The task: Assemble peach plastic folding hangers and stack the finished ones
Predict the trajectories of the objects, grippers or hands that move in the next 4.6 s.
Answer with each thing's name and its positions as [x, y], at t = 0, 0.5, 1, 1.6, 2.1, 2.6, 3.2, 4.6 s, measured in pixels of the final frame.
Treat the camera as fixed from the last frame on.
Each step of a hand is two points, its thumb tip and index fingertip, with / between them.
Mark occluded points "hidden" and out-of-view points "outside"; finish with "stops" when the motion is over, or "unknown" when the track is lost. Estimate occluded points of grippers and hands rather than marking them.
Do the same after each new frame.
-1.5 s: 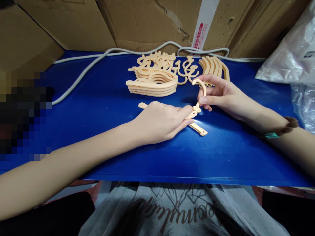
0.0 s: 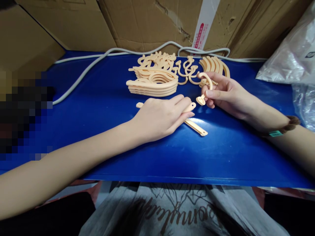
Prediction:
peach plastic hanger hook: [210, 87] [209, 88] [209, 89] [209, 90] [205, 93] [207, 94] stops
peach plastic hanger arm: [189, 123] [181, 129] [180, 133] stops
left hand: [188, 110]/[180, 109] [188, 107]/[178, 107] [190, 112]/[182, 110] [189, 112]/[180, 111] [189, 115]/[184, 111] [187, 116]/[181, 112] [185, 114]/[178, 111] [183, 115]/[175, 114]
right hand: [203, 95]/[198, 78] [201, 98]/[197, 79] [199, 100]/[199, 84] [200, 100]/[200, 86] [199, 107]/[202, 93] [196, 106]/[203, 95] [194, 109]/[202, 92] [191, 110]/[200, 92]

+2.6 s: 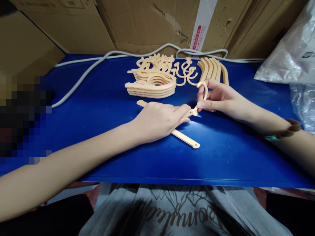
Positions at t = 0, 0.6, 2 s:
right hand: [194, 107]/[201, 96] [192, 110]/[200, 93] [189, 111]/[198, 93]

